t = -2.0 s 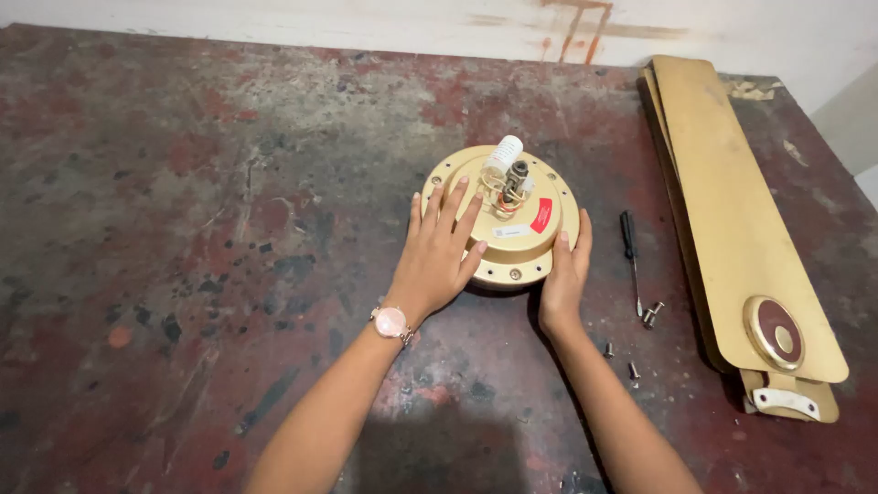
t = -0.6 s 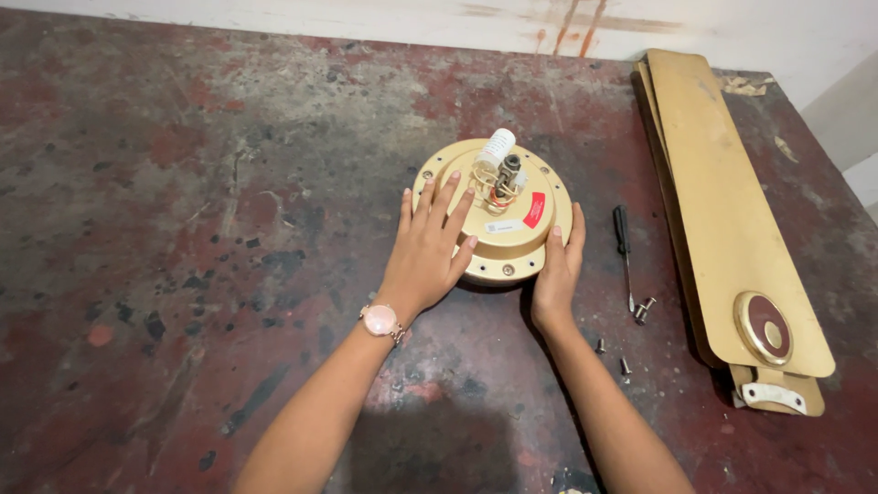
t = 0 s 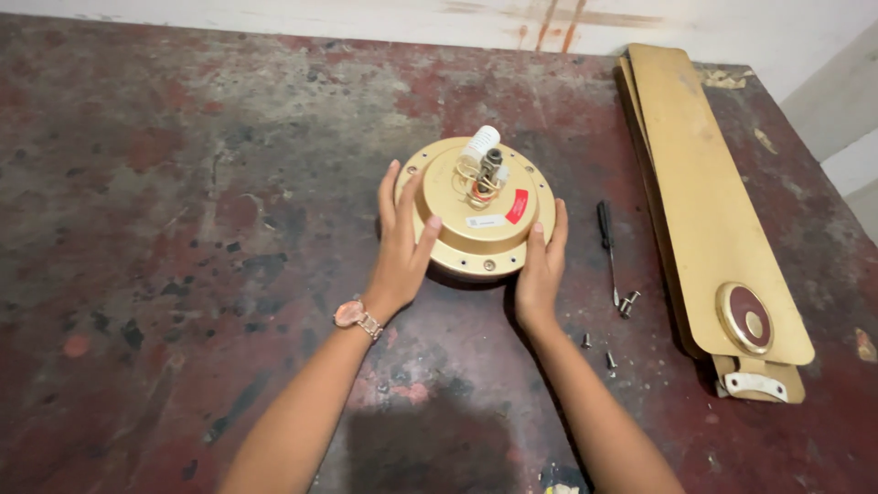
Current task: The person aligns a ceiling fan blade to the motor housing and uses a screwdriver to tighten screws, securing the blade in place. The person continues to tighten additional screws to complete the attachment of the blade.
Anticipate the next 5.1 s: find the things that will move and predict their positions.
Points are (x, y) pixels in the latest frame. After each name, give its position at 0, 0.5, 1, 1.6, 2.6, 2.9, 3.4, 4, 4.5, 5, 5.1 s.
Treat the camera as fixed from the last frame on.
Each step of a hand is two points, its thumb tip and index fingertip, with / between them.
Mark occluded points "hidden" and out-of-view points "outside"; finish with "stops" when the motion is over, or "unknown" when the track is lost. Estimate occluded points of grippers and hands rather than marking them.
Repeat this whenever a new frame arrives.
black-handled screwdriver: (608, 240) (609, 223) (599, 227) (664, 228) (788, 235) (851, 236) (840, 238) (643, 253) (675, 205) (737, 137) (741, 119)
gold fan blade: (713, 220) (713, 220) (713, 220) (714, 216) (752, 222) (782, 201) (693, 149) (436, 215) (395, 201) (410, 202) (468, 238)
left hand: (435, 216)/(417, 170) (433, 216)/(421, 175) (435, 218)/(422, 179) (436, 220)/(423, 179) (436, 220)/(424, 179) (436, 218)/(423, 178) (407, 200)/(388, 159) (250, 189)/(286, 138) (254, 188)/(297, 163) (338, 205)/(403, 150) (399, 235)/(431, 159)
right hand: (540, 223)/(557, 201) (600, 227)/(617, 206) (604, 247)/(613, 224) (661, 253)/(685, 226) (825, 278)/(817, 266) (855, 289)/(862, 260) (832, 288)/(827, 247) (676, 245)/(652, 229) (680, 218)/(676, 194) (711, 134)/(705, 140) (713, 129)/(710, 125)

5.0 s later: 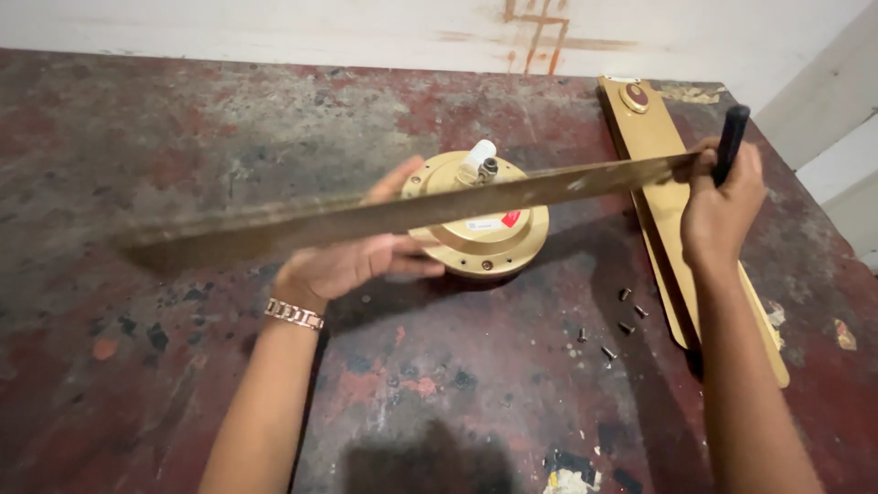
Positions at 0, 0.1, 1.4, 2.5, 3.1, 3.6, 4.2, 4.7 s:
gold fan motor housing: (476, 215) (476, 215) (476, 215) (473, 211) (470, 211) (472, 206) (376, 199) (379, 198)
black-handled screwdriver: (728, 147) (732, 131) (696, 189) (713, 443) (695, 459) (668, 438) (652, 427) (628, 419)
gold fan blade: (425, 210) (479, 244) (639, 290) (586, 382) (568, 393) (542, 380) (527, 375) (507, 375)
left hand: (362, 213)/(417, 164) (416, 239)/(443, 172) (540, 293)/(540, 260) (439, 235)/(397, 210) (406, 187)/(405, 226) (406, 196)/(402, 211) (303, 192)/(298, 205) (304, 189)/(304, 200)
right hand: (705, 145)/(699, 151) (707, 140)/(704, 137) (675, 225)/(680, 196) (694, 453)/(689, 416) (670, 456)/(662, 424) (654, 436)/(647, 408) (636, 427)/(628, 402) (614, 424)/(607, 398)

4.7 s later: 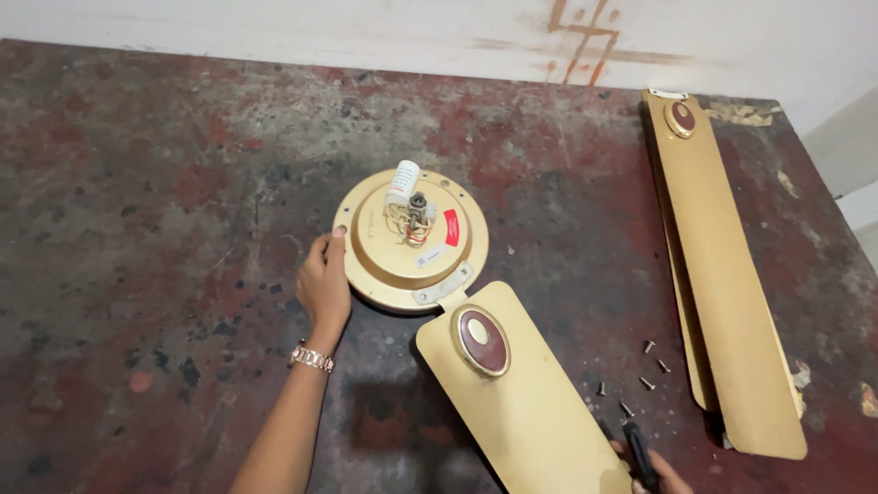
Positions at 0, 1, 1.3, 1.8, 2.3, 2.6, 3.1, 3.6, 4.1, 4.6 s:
black-handled screwdriver: (641, 458) (628, 366) (594, 310) (505, 299) (492, 287) stops
gold fan blade: (524, 403) (533, 413) (532, 418) (520, 415) (510, 413) stops
left hand: (339, 233)/(338, 237) (436, 320)/(450, 296) (440, 327)/(458, 293) (431, 334)/(452, 300) stops
right hand: (626, 463)/(621, 434) (629, 389)/(622, 359) (577, 321)/(575, 315) (487, 301)/(497, 293) (477, 289)/(485, 277) stops

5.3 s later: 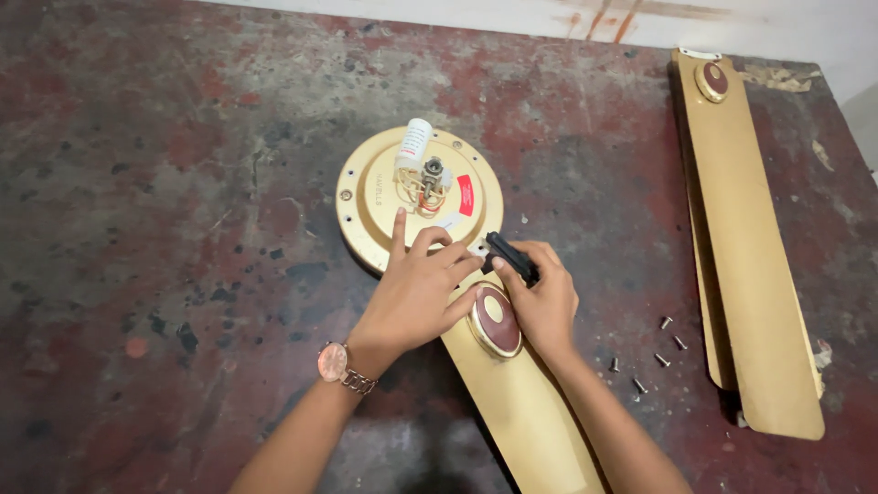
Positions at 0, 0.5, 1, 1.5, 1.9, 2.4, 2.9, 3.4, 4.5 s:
black-handled screwdriver: (514, 259) (665, 298) (678, 316) (559, 253) (507, 256) stops
gold fan blade: (521, 387) (543, 394) (543, 394) (528, 392) (519, 388) stops
small metal screw: (665, 322) (625, 295) (580, 265) (527, 229) (489, 237) (485, 228) (484, 229) (484, 236) (484, 236)
right hand: (497, 259)/(507, 246) (665, 290)/(664, 270) (667, 316)/(678, 306) (556, 259)/(537, 224) (507, 249)/(495, 225) (513, 254)/(492, 218) (506, 250)/(491, 220) (517, 260)/(492, 227) (511, 255)/(491, 227)

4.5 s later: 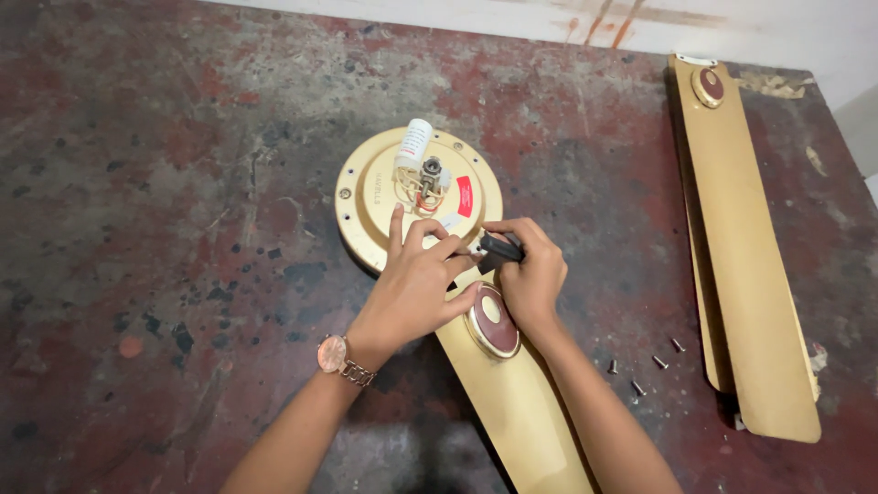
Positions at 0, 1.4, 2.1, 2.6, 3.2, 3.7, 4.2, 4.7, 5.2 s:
gold fan blade: (519, 388) (515, 389) (517, 390) (515, 389) (507, 390) (504, 392) stops
left hand: (479, 293)/(474, 261) (480, 296)/(475, 267) (479, 294)/(475, 263) (477, 293)/(474, 262) (478, 298)/(474, 263) (476, 300)/(475, 264) (471, 296)/(474, 265) (441, 297)/(422, 284) (449, 322)/(446, 324)
right hand: (511, 253)/(492, 224) (511, 266)/(484, 239) (507, 247)/(498, 225) (515, 255)/(500, 223) (517, 263)/(498, 227) (516, 265)/(499, 227) (517, 266)/(503, 232) (518, 241)/(517, 231) (516, 254)/(513, 232)

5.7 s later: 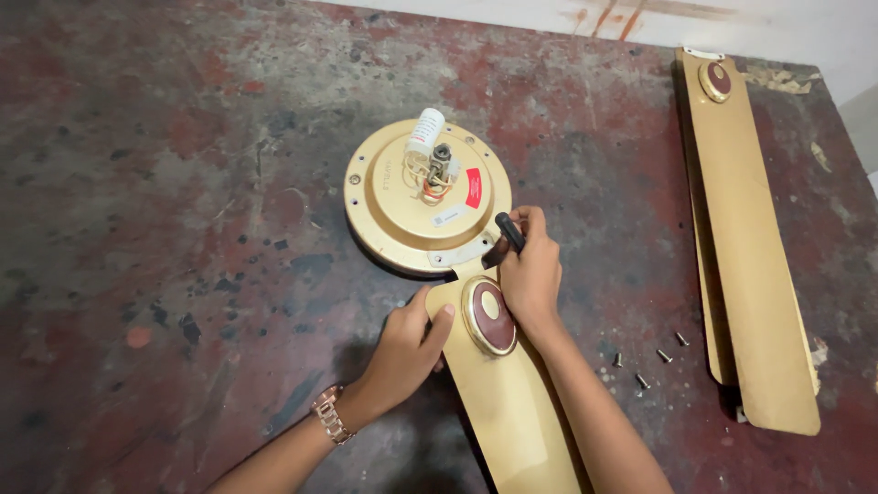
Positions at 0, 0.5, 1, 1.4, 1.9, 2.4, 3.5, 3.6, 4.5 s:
left hand: (454, 309)/(453, 299) (456, 309)/(453, 300) (457, 309)/(458, 300) (455, 310)/(455, 298) (456, 312)/(458, 313) (457, 312)/(459, 317) (457, 314)/(460, 321) (457, 313)/(460, 321) (462, 313)/(459, 267)

